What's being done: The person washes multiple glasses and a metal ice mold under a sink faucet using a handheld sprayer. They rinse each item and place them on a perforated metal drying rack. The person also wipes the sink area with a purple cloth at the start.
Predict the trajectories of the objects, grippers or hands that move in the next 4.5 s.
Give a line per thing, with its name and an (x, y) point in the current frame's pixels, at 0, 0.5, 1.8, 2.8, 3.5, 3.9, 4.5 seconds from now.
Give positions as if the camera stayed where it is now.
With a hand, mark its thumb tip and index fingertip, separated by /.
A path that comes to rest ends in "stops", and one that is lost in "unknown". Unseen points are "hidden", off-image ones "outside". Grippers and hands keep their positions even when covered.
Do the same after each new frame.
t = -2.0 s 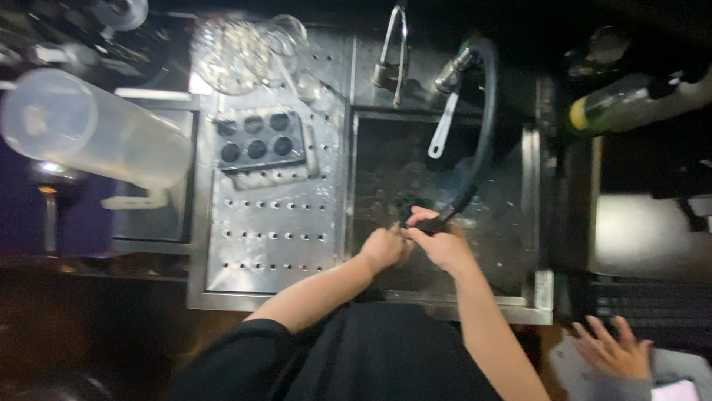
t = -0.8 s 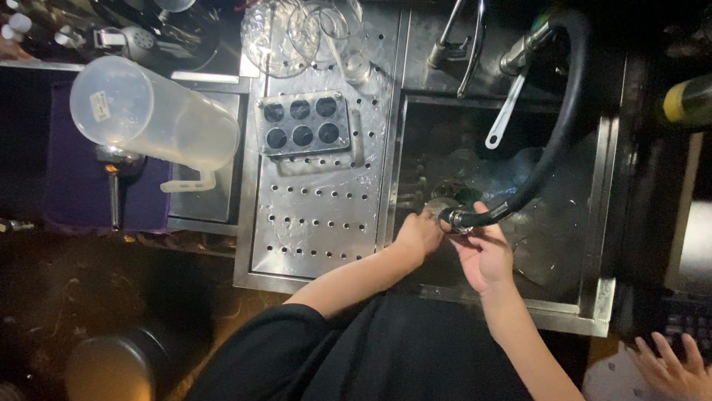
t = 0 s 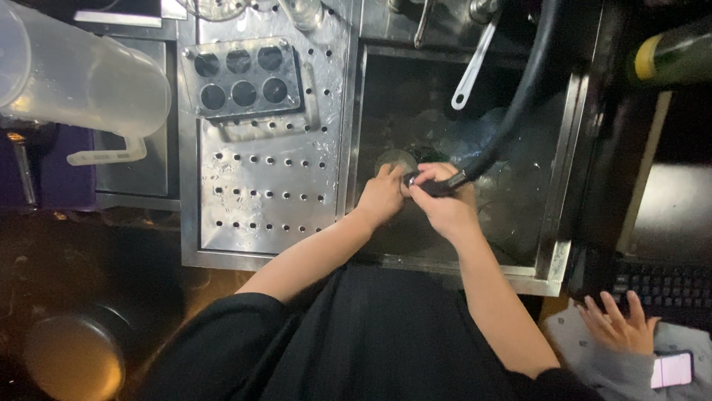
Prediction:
black hose sprayer: (423, 184) (438, 159) (479, 163) (466, 165) (437, 191) (434, 187) (433, 193)
clear glass carafe: (395, 173) (401, 192) (468, 189) (428, 192) (418, 180) (416, 181) (424, 187)
left hand: (402, 186)/(396, 187) (400, 171)/(398, 179) (428, 117)/(425, 131) (426, 199)/(411, 207) (414, 189)/(407, 196) (417, 188)/(409, 197) (410, 197)/(402, 203)
right hand: (412, 187)/(419, 182) (424, 158)/(432, 158) (474, 175)/(473, 154) (465, 170)/(474, 164) (430, 196)/(439, 190) (427, 193)/(436, 185) (430, 199)/(439, 191)

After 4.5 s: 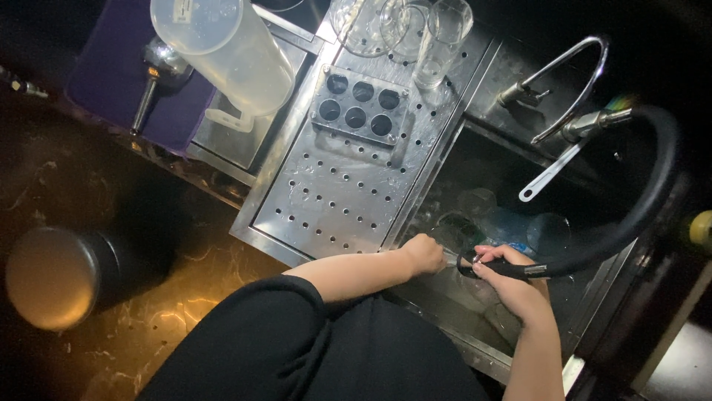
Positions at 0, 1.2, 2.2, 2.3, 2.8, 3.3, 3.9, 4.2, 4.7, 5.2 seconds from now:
clear glass carafe: (456, 254) (460, 266) (457, 243) (455, 242) (457, 245) (456, 244) (457, 243) (457, 245) (457, 247) (454, 240)
left hand: (441, 258)/(430, 260) (454, 267)/(439, 273) (450, 259)/(450, 256) (449, 256)/(445, 257) (448, 257)/(448, 261) (446, 258)/(439, 262) (450, 253)/(446, 253) (446, 257)/(442, 259) (451, 261)/(446, 262) (445, 256)/(441, 258)

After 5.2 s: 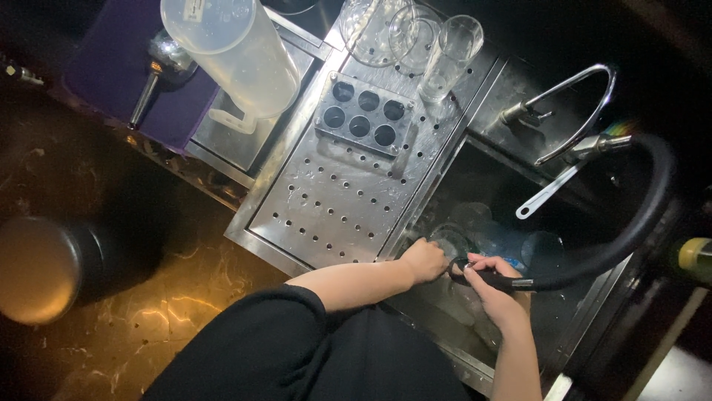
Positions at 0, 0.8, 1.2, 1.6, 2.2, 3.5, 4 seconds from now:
black hose sprayer: (467, 271) (483, 241) (510, 267) (519, 264) (515, 262) (487, 253) (500, 268)
clear glass carafe: (449, 252) (443, 266) (461, 282) (479, 282) (516, 314) (307, 160) (314, 162)
left hand: (440, 267)/(435, 269) (459, 244)/(447, 246) (472, 233)/(460, 236) (487, 223)/(483, 237) (490, 226)/(487, 239) (360, 210)/(345, 168) (483, 336)/(491, 340)
right hand: (466, 270)/(470, 270) (482, 241)/(491, 239) (518, 262)/(526, 253) (521, 266)/(531, 251) (512, 267)/(523, 252) (492, 261)/(498, 256) (499, 267)/(510, 263)

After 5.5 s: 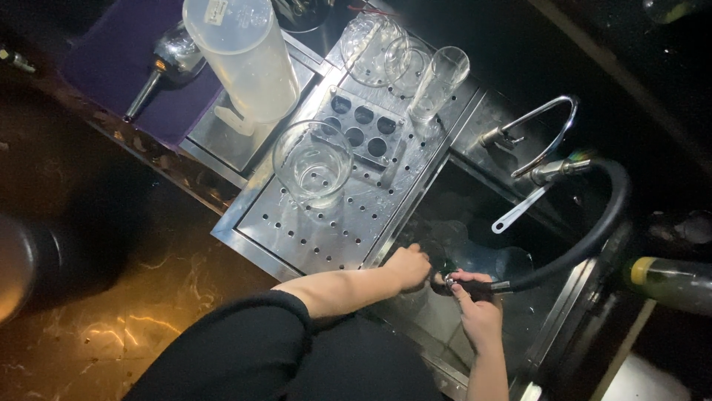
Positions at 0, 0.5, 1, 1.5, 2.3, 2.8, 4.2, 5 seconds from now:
black hose sprayer: (448, 283) (446, 279) (446, 279) (451, 285) (445, 284) (446, 279) (462, 273) (510, 278)
clear glass carafe: (428, 276) (429, 272) (427, 273) (433, 277) (423, 277) (421, 280) (418, 278) (453, 287)
left hand: (421, 278)/(419, 274) (426, 280)/(440, 281) (426, 286)/(432, 284) (425, 285)/(421, 286) (420, 284)/(415, 284) (424, 286)/(415, 287) (427, 273)/(419, 275) (448, 240)/(437, 249)
right hand: (454, 285)/(459, 278) (450, 282)/(455, 274) (451, 282)/(454, 273) (456, 288)/(458, 282) (451, 286)/(453, 278) (448, 280)/(454, 278) (460, 272)/(469, 271) (509, 285)/(519, 287)

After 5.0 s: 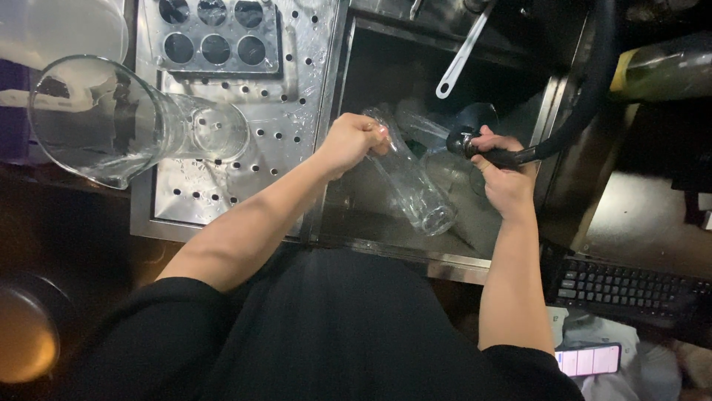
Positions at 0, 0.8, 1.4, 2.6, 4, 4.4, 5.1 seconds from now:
black hose sprayer: (467, 144) (459, 142) (456, 141) (490, 138) (425, 189) (414, 183) (419, 181)
clear glass carafe: (409, 178) (467, 231) (353, 143) (232, 87) stops
small shot glass: hidden hidden hidden hidden (394, 192) (383, 173) (384, 184)
left hand: (388, 128)/(377, 145) (393, 145)/(397, 165) (360, 173)/(315, 181) (399, 185)/(403, 182) (378, 206)/(380, 204) (386, 192)/(377, 195) (388, 207)/(386, 200)
right hand: (469, 152)/(479, 149) (461, 151)/(472, 149) (463, 150)/(469, 142) (485, 154)/(507, 131) (409, 202)/(427, 173) (395, 191)/(417, 168) (405, 182)/(421, 155)

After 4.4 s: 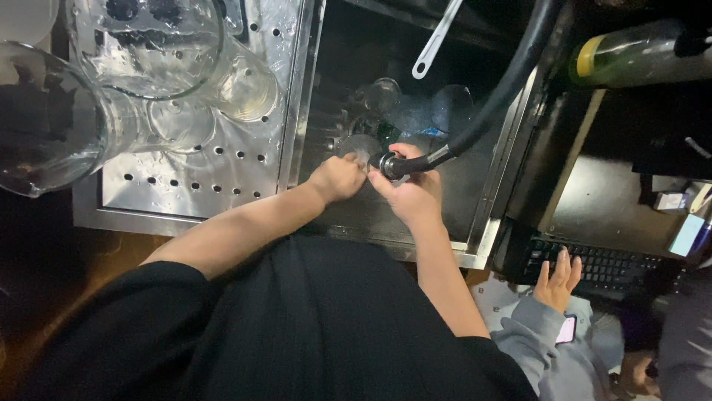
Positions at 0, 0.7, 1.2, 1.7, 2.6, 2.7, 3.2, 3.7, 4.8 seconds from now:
left hand: (362, 176)/(352, 178) (364, 191)/(362, 184) (371, 185)/(357, 188) (363, 179)/(353, 179) (362, 178)/(349, 182) (361, 177)/(348, 182) (367, 179)/(353, 185) (365, 181)/(355, 184) (361, 181)/(349, 186)
right hand: (372, 174)/(394, 151) (383, 165)/(399, 137) (388, 171)/(400, 143) (381, 173)/(391, 145) (379, 167)/(391, 139) (378, 166)/(390, 134) (377, 171)/(384, 144) stops

